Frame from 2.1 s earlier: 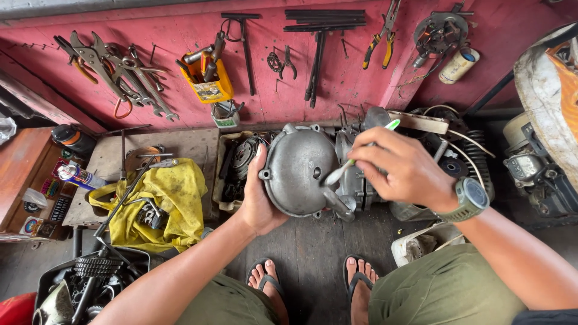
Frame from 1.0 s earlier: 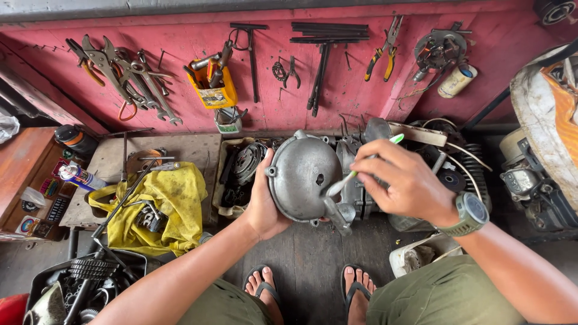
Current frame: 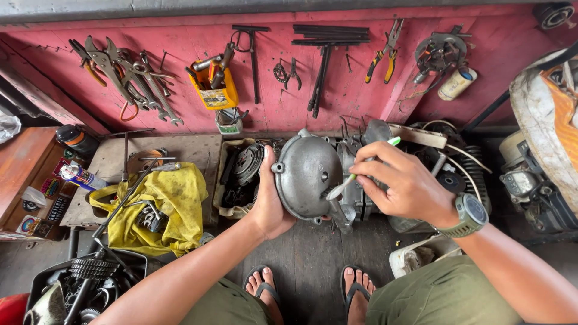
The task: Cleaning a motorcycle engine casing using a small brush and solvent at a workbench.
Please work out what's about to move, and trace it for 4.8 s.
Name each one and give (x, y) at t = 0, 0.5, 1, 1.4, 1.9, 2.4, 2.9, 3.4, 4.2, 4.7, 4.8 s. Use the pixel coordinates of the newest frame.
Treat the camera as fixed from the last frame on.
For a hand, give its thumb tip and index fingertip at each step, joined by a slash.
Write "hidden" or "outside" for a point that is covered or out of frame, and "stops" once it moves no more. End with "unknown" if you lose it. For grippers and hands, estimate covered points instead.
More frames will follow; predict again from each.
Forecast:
domed grey metal engine cover: (310, 177) (312, 175) (316, 170) (319, 169) (330, 162) (331, 158) (316, 145) (321, 150) (334, 175) (331, 170) (332, 170)
green and white toothbrush: (362, 169) (370, 160) (369, 164) (372, 165) (381, 171) (379, 160) (369, 144) (376, 159) (388, 176) (382, 167) (382, 169)
left hand: (266, 146)/(325, 155) (265, 142)/(332, 156) (266, 139)/(337, 151) (279, 139)/(340, 151) (295, 133)/(353, 146) (296, 130)/(353, 145) (273, 122)/(334, 121) (285, 128)/(340, 128) (297, 143)/(353, 146) (301, 144)/(339, 147) (309, 142)/(330, 146)
right hand: (359, 174)/(355, 175) (366, 164)/(360, 163) (363, 168)/(358, 167) (366, 167)/(357, 166) (374, 171)/(366, 170) (372, 164)/(363, 164) (361, 147)/(360, 149) (369, 160)/(366, 163) (378, 177)/(370, 177) (376, 170)/(377, 166) (374, 173)/(375, 172)

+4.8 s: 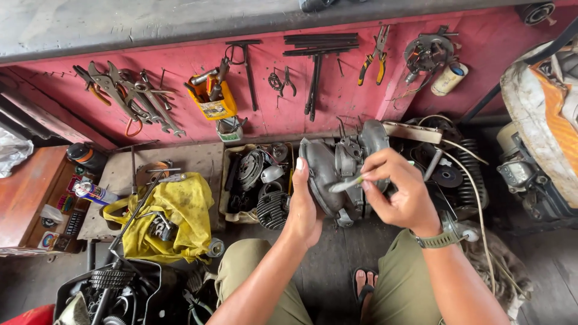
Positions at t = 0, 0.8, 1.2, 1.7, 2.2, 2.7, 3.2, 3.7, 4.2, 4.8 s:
domed grey metal engine cover: (324, 179) (335, 177) (333, 175) (331, 176) (332, 175) (332, 178) (333, 180) stops
green and white toothbrush: (369, 176) (385, 170) (379, 173) (381, 167) (380, 168) (379, 172) (381, 178) (385, 176) (391, 173) (391, 172)
left hand: (300, 156)/(323, 154) (324, 153)/(312, 146) (325, 155)/(310, 149) (332, 153)/(311, 148) (334, 155)/(313, 148) (333, 158)/(312, 150) (339, 165)/(313, 150) (341, 169)/(315, 152) stops
right hand: (362, 180)/(363, 179) (380, 172)/(377, 174) (373, 175)/(371, 176) (376, 168)/(373, 168) (375, 167)/(369, 168) (369, 175)/(368, 171) (359, 184)/(361, 182) (350, 192)/(366, 178) (358, 183)/(378, 176) (358, 185)/(374, 176)

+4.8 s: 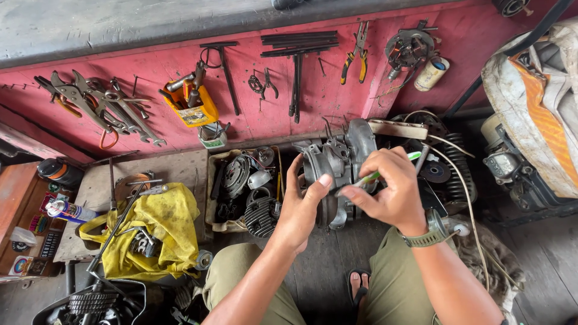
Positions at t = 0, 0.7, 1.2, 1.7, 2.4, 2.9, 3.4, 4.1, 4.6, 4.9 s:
green and white toothbrush: (376, 175) (375, 179) (374, 180) (365, 181) (374, 172) (368, 180) (363, 180) (362, 182) (364, 178) (361, 184)
left hand: (325, 175)/(300, 156) (327, 177)/(304, 157) (326, 177)/(305, 156) (322, 176)/(304, 154) (330, 181)/(308, 155) (325, 181)/(308, 154) (308, 173)/(305, 152) (323, 180)/(307, 149) (324, 184)/(305, 148) (327, 184)/(306, 148)
right hand: (342, 191)/(359, 180) (341, 197)/(359, 184) (339, 201)/(357, 186) (343, 193)/(350, 186) (355, 178)/(361, 177) (351, 188)/(355, 185) (349, 186)/(352, 183) (350, 193)/(351, 186) (352, 185)/(351, 182) (347, 194)/(347, 188)

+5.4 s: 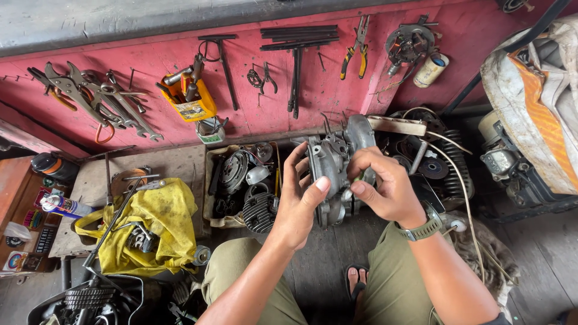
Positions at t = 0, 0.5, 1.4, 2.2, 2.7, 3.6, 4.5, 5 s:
green and white toothbrush: (364, 176) (367, 171) (369, 170) (375, 171) (374, 171) (382, 174) (380, 177) (375, 181)
left hand: (326, 180)/(306, 143) (327, 181)/(302, 141) (331, 184)/(303, 141) (359, 226)/(313, 138) (358, 241)/(310, 144) (357, 231)/(311, 144) (355, 236)/(310, 146) (351, 239)/(313, 150)
right hand: (350, 184)/(350, 180) (353, 177)/(354, 174) (356, 179)/(359, 176) (360, 176)/(362, 176) (358, 179)/(362, 177) (356, 189)/(366, 179) (349, 197)/(360, 183) (346, 203)/(359, 191)

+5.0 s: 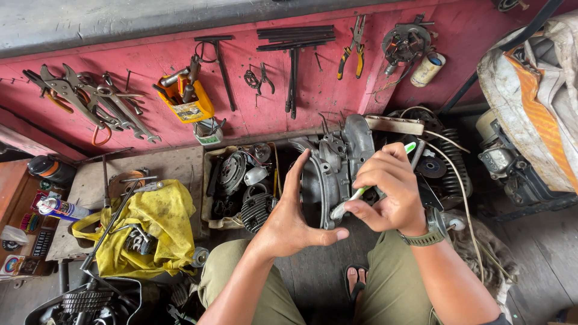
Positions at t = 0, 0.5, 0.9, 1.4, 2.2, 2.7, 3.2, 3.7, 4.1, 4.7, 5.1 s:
domed grey metal engine cover: (321, 185) (322, 185) (322, 185) (325, 187) (327, 188) (325, 186) (325, 186) (329, 191) (327, 189) (329, 191) (330, 192)
green and white toothbrush: (371, 181) (376, 177) (373, 181) (380, 170) (383, 165) (377, 177) (376, 180) (382, 168) (375, 184) (377, 182) (379, 176)
left hand: (348, 239)/(309, 150) (347, 238)/(308, 148) (348, 240)/(310, 148) (348, 244)/(312, 149) (350, 249)/(313, 151) (349, 245)/(310, 150) (350, 246)/(310, 149) (351, 254)/(318, 153) (349, 250)/(314, 152) (351, 254)/(319, 154) (352, 255)/(321, 154)
right hand: (342, 204)/(355, 191) (347, 196)/(358, 183) (346, 205)/(358, 189) (351, 182)/(365, 174) (354, 169)/(368, 168) (351, 192)/(361, 182) (349, 200)/(362, 188) (357, 179)/(370, 173) (348, 209)/(361, 195) (352, 202)/(363, 192) (357, 194)/(365, 184)

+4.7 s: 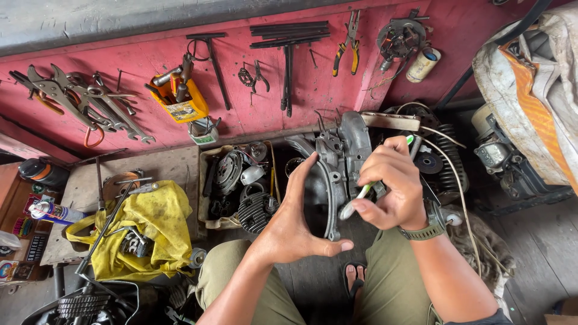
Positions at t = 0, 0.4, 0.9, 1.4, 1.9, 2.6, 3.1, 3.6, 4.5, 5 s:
domed grey metal engine cover: (326, 189) (327, 190) (328, 190) (334, 194) (331, 193) (335, 194) stops
green and white toothbrush: (375, 179) (377, 173) (371, 185) (381, 167) (375, 175) (384, 163) (385, 164) (383, 168) stops
left hand: (349, 252)/(315, 152) (350, 253)/(318, 151) (350, 257)/(319, 154) (352, 259)/(327, 160) (351, 254)/(323, 159) (353, 257)/(328, 159) (356, 260)/(330, 160) (356, 257)/(327, 158) (357, 252)/(320, 155) (356, 254)/(322, 156)
right hand: (349, 200)/(360, 189) (355, 191)/(362, 181) (352, 207)/(358, 194) (370, 179)/(370, 171) (364, 191)/(365, 181) (370, 171)/(371, 168) (370, 172)/(371, 171) (367, 176)/(370, 174) (365, 172)/(368, 170) (365, 177)/(368, 173)

